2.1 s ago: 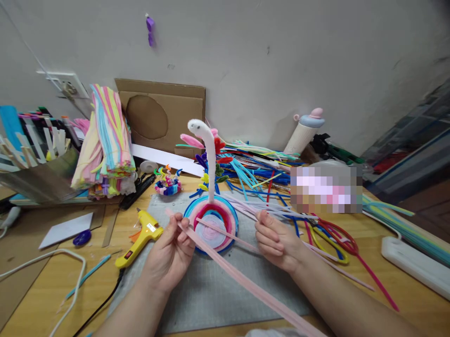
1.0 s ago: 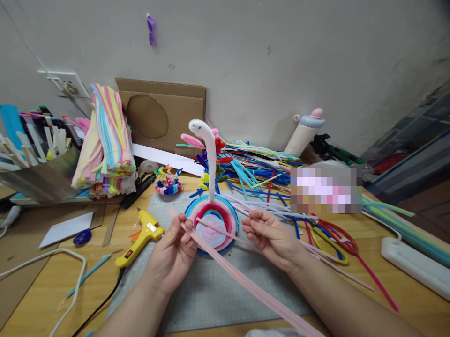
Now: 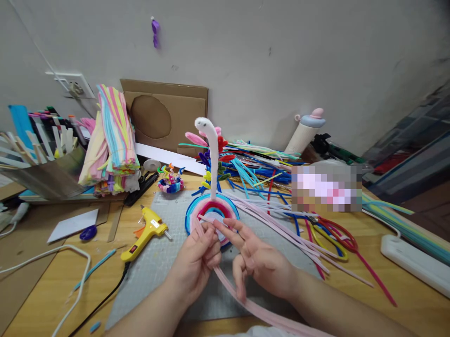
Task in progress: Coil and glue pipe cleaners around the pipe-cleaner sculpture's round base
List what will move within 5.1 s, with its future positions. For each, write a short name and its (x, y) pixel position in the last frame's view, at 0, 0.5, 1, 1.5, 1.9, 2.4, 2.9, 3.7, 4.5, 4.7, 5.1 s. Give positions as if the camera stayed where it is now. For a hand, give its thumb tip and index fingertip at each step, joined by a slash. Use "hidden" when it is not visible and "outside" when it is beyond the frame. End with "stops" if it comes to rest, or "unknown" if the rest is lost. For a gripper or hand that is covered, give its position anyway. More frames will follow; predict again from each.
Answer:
left hand: (214, 227)/(214, 230) (222, 237)/(216, 247) (219, 234)/(217, 239) (227, 244)/(218, 254) (221, 237)/(221, 241) (224, 241)/(219, 250) (226, 242)/(228, 257) (237, 251)/(230, 261) (235, 250)/(234, 261) (234, 250)/(236, 261) (235, 255)/(232, 280)
right hand: (247, 269)/(224, 224) (238, 275)/(222, 226) (252, 251)/(233, 220) (250, 254)/(233, 226) (243, 260)/(221, 231) (240, 272)/(216, 243) (238, 246)/(224, 240) (234, 259)/(236, 259) (242, 240)/(244, 247) (258, 213)/(260, 225) (242, 260)/(235, 259)

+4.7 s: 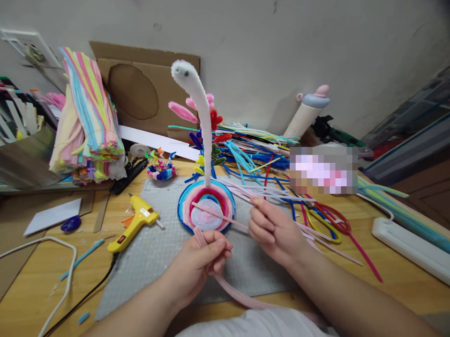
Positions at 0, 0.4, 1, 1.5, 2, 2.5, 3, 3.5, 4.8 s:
bunch of pale pink pipe cleaners: (240, 298) (236, 299) (234, 298) (234, 299) (235, 298) (207, 254) (217, 294) (218, 294) (240, 290)
left hand: (228, 239)/(230, 250) (230, 245)/(226, 270) (233, 247)/(231, 269) (237, 246)/(232, 267) (233, 247)/(231, 278) (235, 260)/(232, 303) (240, 280)/(224, 319) (242, 277)/(223, 322) (238, 246)/(238, 271)
right hand: (254, 199)/(257, 212) (237, 249)/(229, 249) (237, 248)/(233, 251) (239, 253)/(239, 254) (240, 236)/(232, 240) (235, 259)/(230, 261) (236, 289)/(247, 290) (238, 285)/(248, 290) (235, 252)/(232, 255)

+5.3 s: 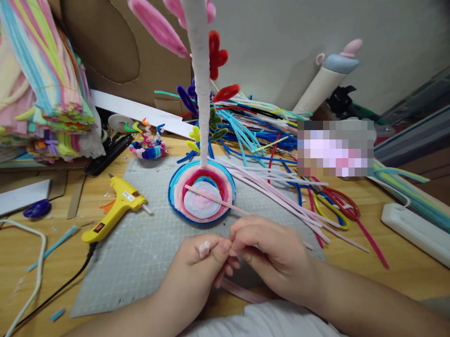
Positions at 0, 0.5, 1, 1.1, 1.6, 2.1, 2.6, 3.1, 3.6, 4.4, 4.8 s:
bunch of pale pink pipe cleaners: (242, 293) (239, 292) (238, 293) (238, 294) (235, 303) outside (227, 312) outside outside outside (273, 336)
left hand: (239, 239)/(236, 266) (233, 239)/(234, 265) (226, 239)/(225, 267) (225, 237)/(224, 265) (236, 235)/(233, 266) (218, 232)/(215, 242) (188, 236)/(197, 228) (175, 277)/(172, 314) (95, 246)/(109, 224) (131, 274)/(116, 330) (95, 234)/(76, 260)
right hand: (239, 247)/(234, 264) (239, 244)/(233, 258) (230, 244)/(232, 252) (231, 242)/(234, 252) (244, 221)/(245, 235) (244, 216)/(235, 214) (221, 307)/(225, 318) outside outside outside/(211, 291) outside

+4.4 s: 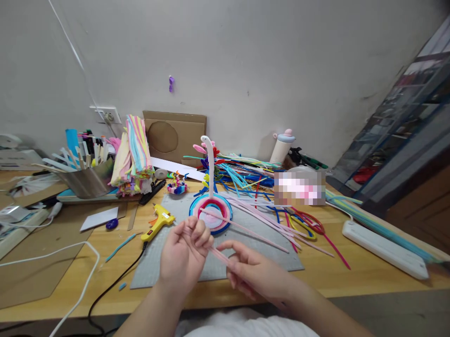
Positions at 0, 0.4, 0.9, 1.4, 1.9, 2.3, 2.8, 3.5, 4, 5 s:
bunch of pale pink pipe cleaners: (226, 261) (239, 243) (222, 261) (229, 268) (225, 248) (227, 242) (230, 246) (228, 254) (228, 262) (232, 270)
left hand: (190, 222)/(189, 231) (173, 214)/(169, 220) (184, 216)/(187, 228) (222, 230)/(227, 228) (222, 211)/(223, 211) (221, 215)/(224, 214) (225, 220)/(227, 219) (221, 218)/(219, 216) (224, 219)/(220, 218) (223, 216)/(225, 217)
right hand: (228, 261)/(218, 252) (258, 250)/(247, 254) (248, 237)/(245, 257) (227, 234)/(227, 247) (221, 214)/(220, 225) (222, 220)/(218, 230) (227, 217)/(228, 232) (222, 219)/(224, 225) (219, 221)/(219, 226) (221, 225)/(223, 229)

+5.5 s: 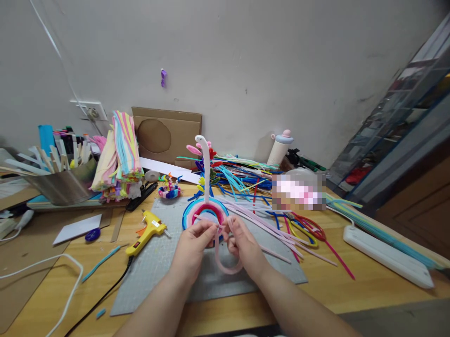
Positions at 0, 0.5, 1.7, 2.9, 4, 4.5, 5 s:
bunch of pale pink pipe cleaners: (229, 271) (226, 266) (226, 268) (226, 264) (207, 243) (205, 230) (201, 226)
single pale pink pipe cleaner: (264, 250) (264, 250) (264, 250) (264, 250) (264, 250) (231, 228) (231, 237)
left hand: (220, 227)/(220, 230) (218, 226)/(218, 228) (222, 231)/(221, 232) (226, 235)/(226, 233) (184, 210)/(183, 210) (174, 205)/(173, 208) (179, 210)/(175, 207)
right hand: (231, 219)/(224, 228) (224, 231)/(221, 243) (221, 234)/(218, 247) (223, 237)/(224, 253) (239, 260)/(233, 250) (231, 232)/(227, 227) (238, 237)/(233, 239)

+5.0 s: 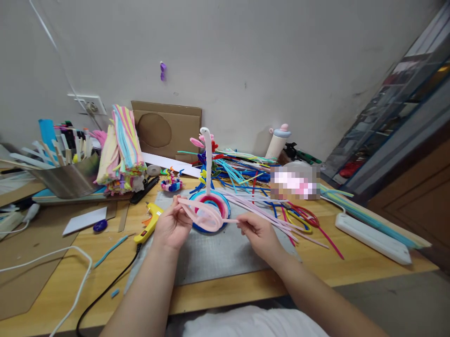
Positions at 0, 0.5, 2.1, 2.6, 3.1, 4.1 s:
bunch of pale pink pipe cleaners: (204, 214) (211, 219) hidden hidden (208, 211) (230, 250)
single pale pink pipe cleaner: (233, 221) (229, 224) (244, 213) (244, 208) (237, 210) (234, 202)
left hand: (183, 201)/(179, 197) (188, 202)/(192, 200) unknown
right hand: (239, 223)/(234, 225) (228, 235)/(222, 225) (266, 221)/(265, 218) (272, 204)/(269, 201) (276, 202)/(272, 204) (235, 213)/(228, 202)

